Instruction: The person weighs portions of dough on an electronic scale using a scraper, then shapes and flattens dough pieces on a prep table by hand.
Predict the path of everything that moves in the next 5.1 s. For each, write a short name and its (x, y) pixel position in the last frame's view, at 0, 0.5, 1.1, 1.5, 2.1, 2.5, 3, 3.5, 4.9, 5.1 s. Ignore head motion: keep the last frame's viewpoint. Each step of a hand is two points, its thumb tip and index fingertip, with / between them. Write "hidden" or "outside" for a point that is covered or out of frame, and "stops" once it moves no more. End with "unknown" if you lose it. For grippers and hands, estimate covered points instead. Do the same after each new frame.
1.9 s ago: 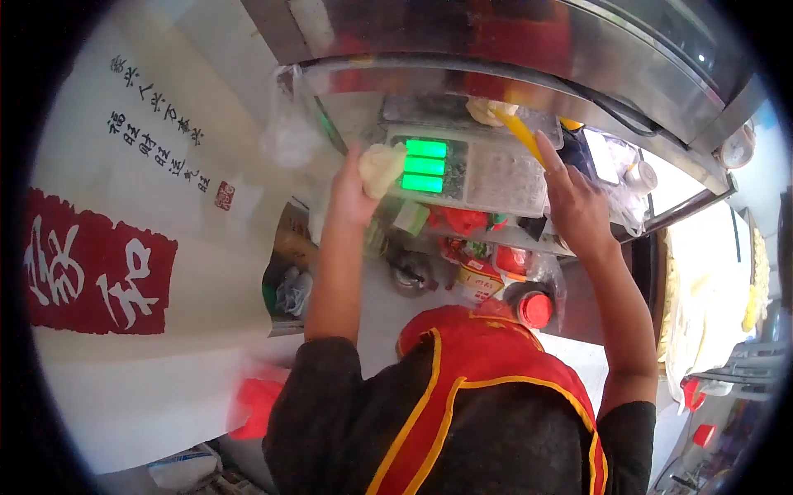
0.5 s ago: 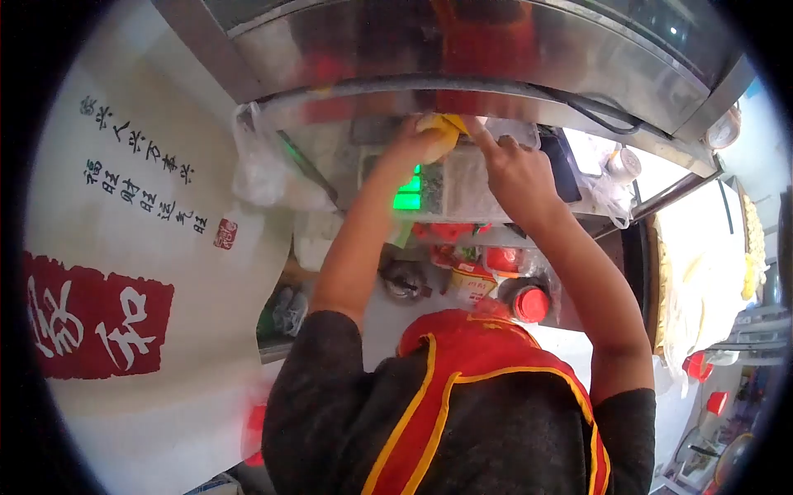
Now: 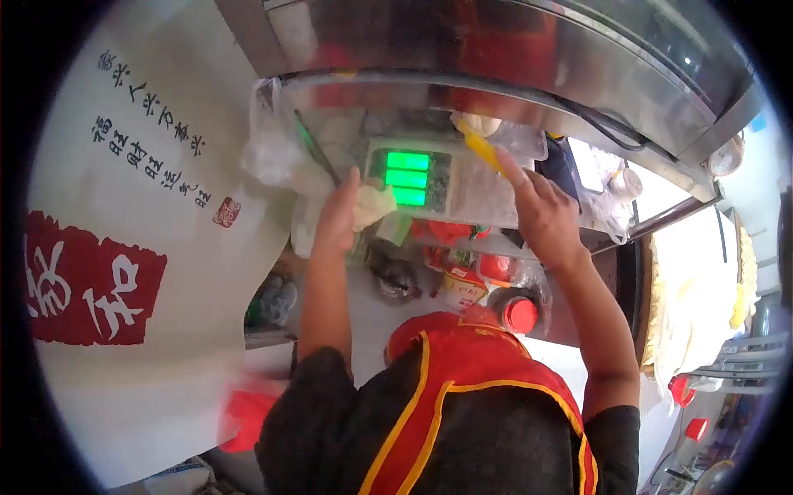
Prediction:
yellow dough scraper: (480, 145) (522, 184) (513, 158) (467, 126) (473, 154) (506, 185) (559, 216) (565, 302) (588, 404) (587, 447)
small dough scrap: (372, 205) (374, 191) (454, 126) (418, 157) (376, 196) (391, 197) (450, 163) (371, 154) (502, 307) (562, 427)
oblong dough portion: (481, 124) (481, 124) (481, 124) (481, 124) (481, 124) (481, 124) (481, 124) (481, 124) (552, 288) (593, 426)
left hand: (355, 173)/(374, 182) (357, 156)/(367, 160) (472, 117)/(460, 114) (468, 131)/(464, 123) (372, 164)/(382, 168) (407, 165)/(416, 161) (466, 132)/(473, 117) (385, 113)/(378, 117) (536, 276)/(536, 263) (581, 420)/(585, 413)
right hand: (526, 192)/(506, 151) (550, 226)/(548, 188) (540, 200)/(537, 159) (509, 165)/(487, 119) (517, 191)/(496, 149) (533, 181)/(536, 158) (579, 228)/(597, 197) (581, 306)/(595, 282) (585, 416)/(607, 401) (584, 457)/(604, 445)

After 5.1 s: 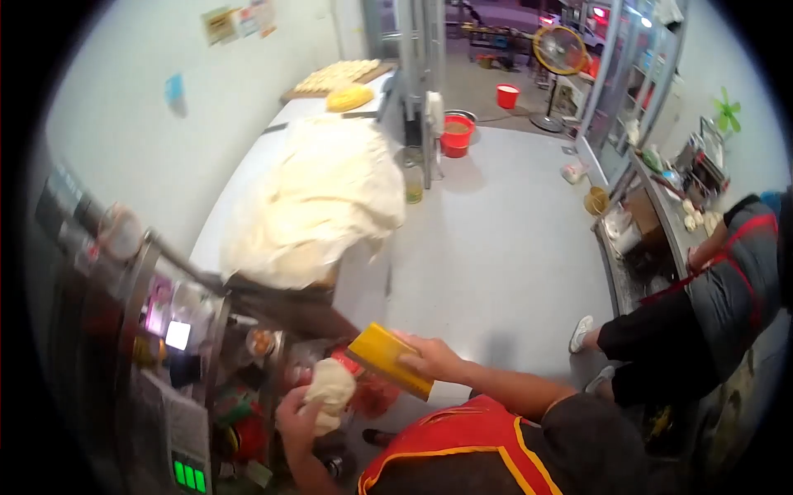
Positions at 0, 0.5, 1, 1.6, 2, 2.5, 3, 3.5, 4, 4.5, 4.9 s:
yellow dough scraper: (389, 359) (549, 267) (614, 243) (657, 235) (674, 239) (692, 234) stops
small dough scrap: (325, 422) (530, 286) (599, 195) (669, 176) (668, 184) (705, 206) (693, 190) (686, 183) (679, 172) (672, 160) (683, 176)
oblong dough portion: (330, 384) (542, 263) (609, 198) (675, 182) (672, 199) stops
left hand: (318, 401)/(315, 394) (545, 269)/(537, 259) (610, 190)/(610, 194) (673, 176)/(674, 173) (676, 190)/(678, 190) (705, 201)/(706, 206) (695, 188)/(698, 194) (687, 181)/(690, 187) (680, 171)/(682, 175) (675, 158)/(674, 161) (688, 177)/(687, 180)
right hand: (404, 358)/(394, 330) (582, 264)/(585, 252) (642, 225)/(641, 226) (677, 219)/(681, 223) (688, 222)/(693, 229) (703, 218)/(707, 227) (703, 219)/(705, 228) (701, 214)/(703, 222) stops

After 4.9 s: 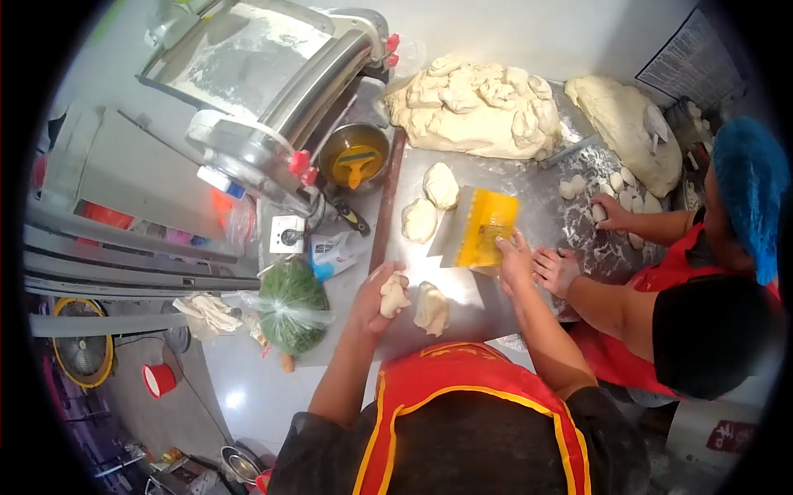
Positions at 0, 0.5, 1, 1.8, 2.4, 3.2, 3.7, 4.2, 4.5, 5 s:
yellow dough scraper: (482, 228) (496, 246) (500, 248) (505, 205) (487, 87) stops
small dough scrap: (394, 295) (464, 126) (470, 58) hidden hidden hidden hidden hidden hidden hidden
oblong dough portion: (431, 308) (431, 308) (431, 308) (431, 308) (435, 311) (447, 286) stops
round dough portion: (481, 257) (481, 257) (481, 257) (481, 257) (481, 257) (482, 275) (491, 278) stops
left hand: (384, 262)/(397, 273) (448, 114)/(462, 115) (485, 61)/(476, 52) (407, 227)/(408, 225) (447, 326)/(427, 290) (462, 301)/(457, 272) (449, 280)/(439, 264) (446, 264)/(440, 256) (448, 256)/(443, 251) (449, 255)/(443, 253)
right hand: (497, 239)/(504, 225) (525, 254)/(528, 238) (529, 252)/(531, 236) (536, 217)/(534, 204) (481, 235)/(493, 205) (482, 286)/(486, 257) (542, 179)/(556, 171) (549, 157)/(554, 162) (552, 157)/(552, 166) (564, 150)/(565, 159)

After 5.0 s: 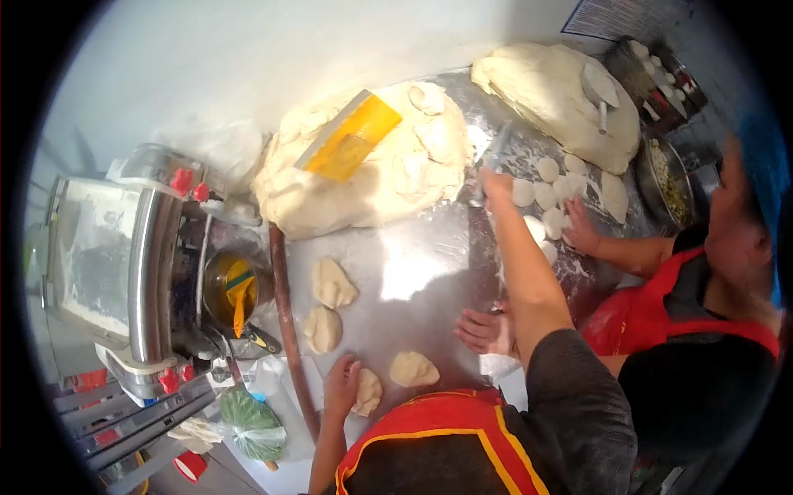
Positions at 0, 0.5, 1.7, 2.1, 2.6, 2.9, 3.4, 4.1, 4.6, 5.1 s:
yellow dough scraper: (348, 135) (348, 135) (348, 135) (348, 135) (381, 63) (404, 104) (418, 119) (440, 142) (495, 132) (576, 52)
oblong dough portion: (365, 391) (395, 387) stops
left hand: (358, 365)/(355, 358) (367, 349)/(360, 339) unknown
right hand: (480, 168)/(485, 177) (444, 170)/(452, 144) unknown

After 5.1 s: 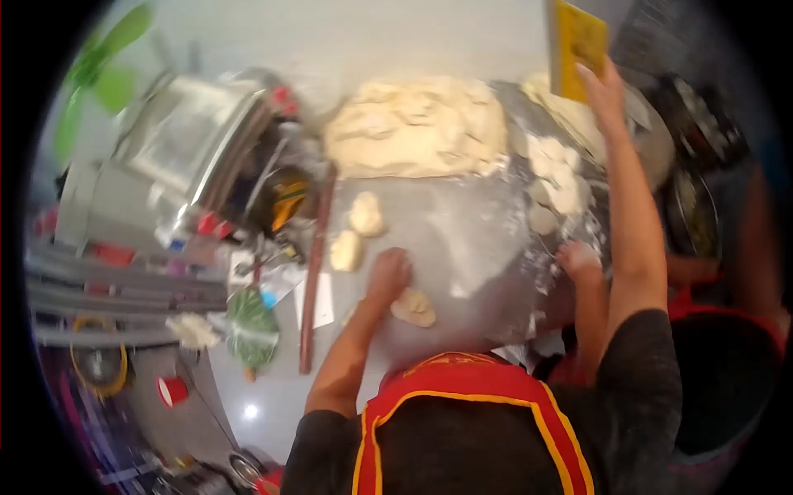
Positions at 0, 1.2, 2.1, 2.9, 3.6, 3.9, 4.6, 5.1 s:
yellow dough scraper: (577, 52) (538, 94) (558, 115) (567, 86) stops
round dough portion: (346, 250) (346, 250) (346, 250) (346, 250) (354, 244) (337, 219) (345, 212) (345, 212)
oval dough portion: (365, 214) (365, 214) (365, 214) (365, 214) (364, 221) (387, 207) (397, 200) (394, 217)
left hand: (407, 267)/(404, 253) (431, 242)/(432, 220) (433, 239)/(433, 217) (429, 241)/(429, 217) (362, 257)/(344, 233) (341, 220)/(331, 207) (400, 212)/(389, 189) (395, 233)/(385, 212)
right hand: (580, 64)/(589, 51) (549, 106)/(549, 103) (573, 126)/(572, 118) (472, 176)/(464, 152) (363, 234)/(357, 212) (383, 231)/(391, 195) (555, 193)/(560, 191) (552, 178)/(561, 180)

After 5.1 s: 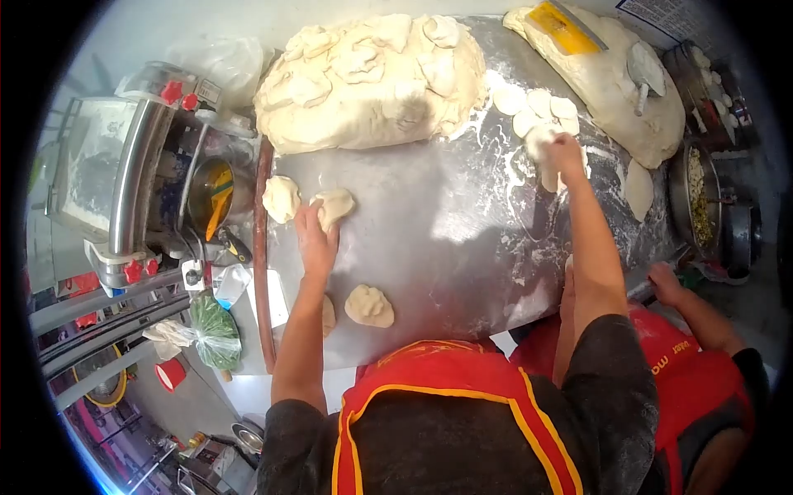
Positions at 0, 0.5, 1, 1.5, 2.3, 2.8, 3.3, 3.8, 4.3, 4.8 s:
round dough portion: (281, 198) (281, 198) (281, 198) (281, 198) (281, 198) (281, 198) (281, 198) (312, 199) (459, 171) (381, 255)
oval dough portion: (332, 207) (329, 207) (369, 221) (390, 234) (380, 221) (371, 193) (360, 212) (331, 245) (342, 235) (280, 228)
left hand: (335, 223)/(320, 202) (332, 218)/(316, 201) (363, 234)/(357, 213) (393, 232)/(390, 207) (376, 227)/(368, 205) (378, 191)/(371, 166) (313, 205)/(288, 191) (309, 210)/(307, 200) (358, 249)/(340, 216) (316, 239)/(303, 221)
right hand: (538, 144)/(549, 144) (412, 206)/(422, 174) (403, 212)/(402, 190) (397, 229)/(399, 205) (406, 222)/(404, 205) (375, 187)/(379, 160) (386, 223)/(393, 196) (386, 231)/(396, 211) (442, 184)/(465, 160) (378, 269)/(391, 250)

